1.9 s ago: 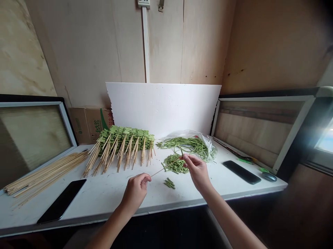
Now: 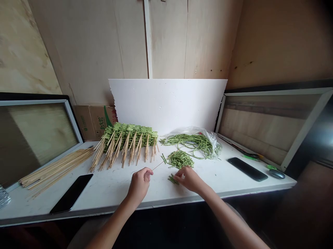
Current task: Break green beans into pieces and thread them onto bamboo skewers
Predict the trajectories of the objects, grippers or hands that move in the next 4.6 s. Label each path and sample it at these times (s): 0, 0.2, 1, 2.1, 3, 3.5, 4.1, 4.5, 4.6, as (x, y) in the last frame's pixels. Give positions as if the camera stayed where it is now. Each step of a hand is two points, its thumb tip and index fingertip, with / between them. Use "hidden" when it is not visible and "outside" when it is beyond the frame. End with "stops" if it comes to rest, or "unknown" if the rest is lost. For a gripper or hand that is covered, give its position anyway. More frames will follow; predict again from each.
short green bean piece: hidden hidden (179, 176) (189, 151) (185, 153) (184, 154) (187, 152) (184, 154) (183, 154)

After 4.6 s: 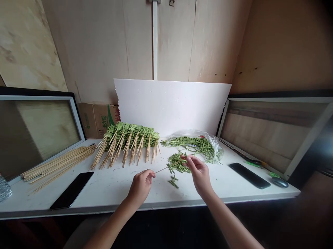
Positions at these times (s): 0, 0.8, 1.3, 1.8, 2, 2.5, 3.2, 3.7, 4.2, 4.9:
short green bean piece: (186, 156) (184, 159) (186, 156) (189, 154) (188, 153) (188, 154) (178, 162) (176, 167) (165, 159) hidden
short green bean piece: hidden hidden hidden hidden hidden hidden hidden hidden (175, 179) (186, 159)
left hand: (148, 177)/(155, 179) (153, 180)/(155, 186) (155, 174)/(156, 181) (156, 177)/(156, 183) (156, 176)/(157, 183) (157, 175)/(158, 180) (154, 178)/(159, 181) (158, 177)/(161, 183) (151, 171)/(153, 176) (155, 173)/(156, 178)
right hand: (188, 158)/(184, 157) (186, 160)/(182, 160) (187, 160)/(186, 156) (191, 160)/(191, 156) (190, 159)/(190, 155) (191, 157)/(188, 155) (182, 163)/(179, 162) (177, 168)/(175, 166) (176, 174)/(173, 171) (187, 160)/(184, 159)

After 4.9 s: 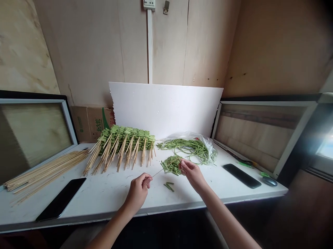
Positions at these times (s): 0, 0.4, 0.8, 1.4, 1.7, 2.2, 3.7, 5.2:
short green bean piece: (170, 183) (170, 183) (170, 183) (170, 183) (170, 183) (170, 183) (181, 161) (178, 164)
left hand: (150, 177)/(151, 182) (150, 178)/(151, 183) (150, 179)/(151, 184) (146, 179)/(149, 184) (145, 178)/(149, 181) (143, 179)/(148, 180) (146, 176)/(148, 180) (144, 180)/(149, 182)

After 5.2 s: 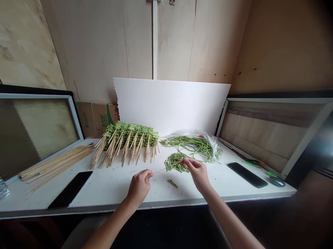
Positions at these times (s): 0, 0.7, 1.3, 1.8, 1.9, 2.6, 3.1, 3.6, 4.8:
short green bean piece: (183, 160) (174, 168) hidden hidden hidden hidden hidden hidden hidden
short green bean piece: hidden hidden (183, 159) (187, 155) (186, 154) (185, 156) (184, 159) (174, 167) hidden
right hand: (185, 159)/(182, 160) (175, 165)/(173, 167) (185, 159)/(181, 159) (189, 156)/(185, 157) (189, 156)/(184, 157) (188, 158)/(185, 158) (185, 159)/(183, 160) (176, 166)/(174, 167) (185, 161)/(184, 166)

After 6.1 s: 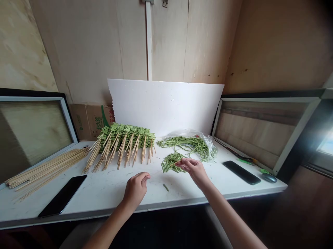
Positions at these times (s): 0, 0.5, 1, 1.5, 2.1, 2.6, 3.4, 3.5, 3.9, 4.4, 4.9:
short green bean piece: (181, 161) (178, 163) (171, 166) hidden hidden hidden hidden hidden hidden hidden hidden
short green bean piece: (166, 187) (166, 187) (166, 187) (167, 183) (184, 159) (182, 159) (179, 161) (179, 161) (178, 160) (177, 162) (171, 164)
right hand: (183, 159)/(179, 162) (180, 161)/(177, 163) (172, 166)/(169, 168) (169, 182)/(168, 185) (184, 158)/(183, 162) (183, 158)/(180, 161) (181, 159)/(178, 161) (182, 159)/(178, 160) (181, 159)/(178, 160) (180, 161)/(177, 162) (174, 164)/(171, 166)

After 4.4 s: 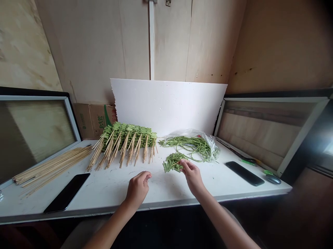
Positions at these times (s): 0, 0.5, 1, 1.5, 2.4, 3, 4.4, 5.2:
short green bean piece: hidden hidden hidden (175, 166) (183, 157) (183, 157) (182, 158) (187, 154)
left hand: (145, 178)/(151, 178) (148, 175)/(153, 178) (149, 173)/(152, 181) (149, 176)/(152, 181) (148, 172)/(150, 180) (148, 172)/(150, 180) (145, 176)/(150, 179) (145, 174)/(149, 178)
right hand: (182, 160)/(179, 162) (177, 164)/(173, 165) (179, 161)/(172, 166) (175, 166)/(174, 167) (186, 156)/(181, 158) (185, 156)/(180, 159) (183, 157)/(179, 160) (186, 155)/(185, 154)

